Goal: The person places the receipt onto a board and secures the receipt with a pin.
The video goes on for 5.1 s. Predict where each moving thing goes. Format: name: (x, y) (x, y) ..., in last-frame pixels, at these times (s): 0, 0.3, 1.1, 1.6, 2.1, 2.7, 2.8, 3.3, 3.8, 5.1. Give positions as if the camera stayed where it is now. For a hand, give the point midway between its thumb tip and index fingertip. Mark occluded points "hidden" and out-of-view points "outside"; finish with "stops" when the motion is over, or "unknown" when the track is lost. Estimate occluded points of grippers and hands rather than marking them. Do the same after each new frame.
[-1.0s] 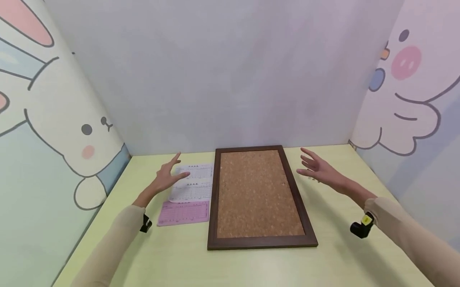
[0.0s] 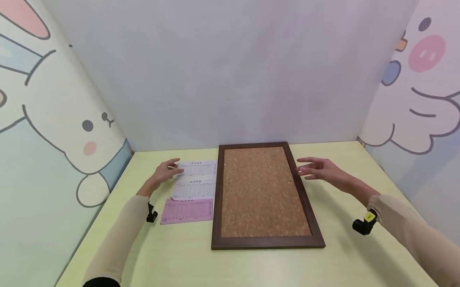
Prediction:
white paper receipt: (197, 168) (197, 168) (197, 168) (197, 168) (197, 168) (196, 169) (196, 169) (195, 170) (194, 165) (195, 157)

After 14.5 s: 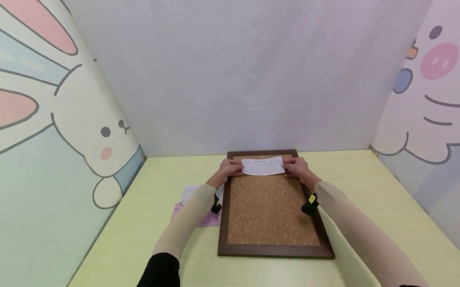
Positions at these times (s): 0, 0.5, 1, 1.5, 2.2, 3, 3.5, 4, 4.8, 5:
small metal pin: hidden hidden hidden (335, 188) (335, 188) (335, 189) (334, 188) (331, 182) (311, 168) (304, 168)
right hand: (285, 165) (284, 167) (297, 163) (313, 164) (337, 182) (339, 191) (340, 190) (335, 185) (316, 170) (308, 170)

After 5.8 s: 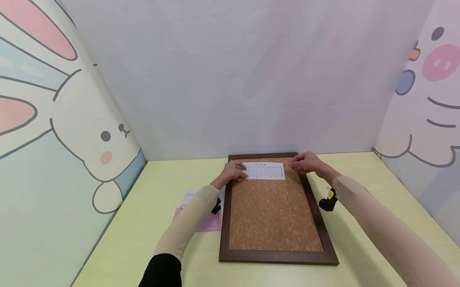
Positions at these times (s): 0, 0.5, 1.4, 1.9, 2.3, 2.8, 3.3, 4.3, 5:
small metal pin: (289, 164) (282, 162) (271, 160) (267, 160) (264, 161) stops
right hand: (291, 166) (284, 165) (273, 162) (269, 162) (266, 162) stops

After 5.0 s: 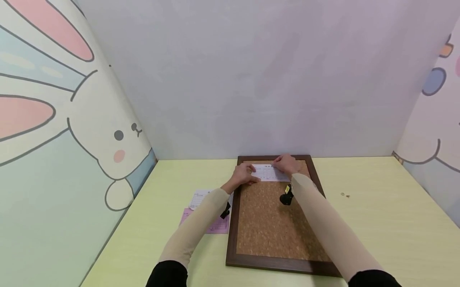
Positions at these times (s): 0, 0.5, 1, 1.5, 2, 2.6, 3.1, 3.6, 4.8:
white paper receipt: (199, 199) (199, 199) (199, 199) (199, 199) (199, 199) (199, 199) (199, 199) (205, 209) (202, 209)
left hand: (258, 177) (258, 177) (258, 177) (252, 174) (238, 175) (208, 186) (192, 194) (195, 197) (192, 198)
right hand: (276, 166) (276, 166) (275, 167) (277, 168) (281, 170) (279, 178) (271, 188) stops

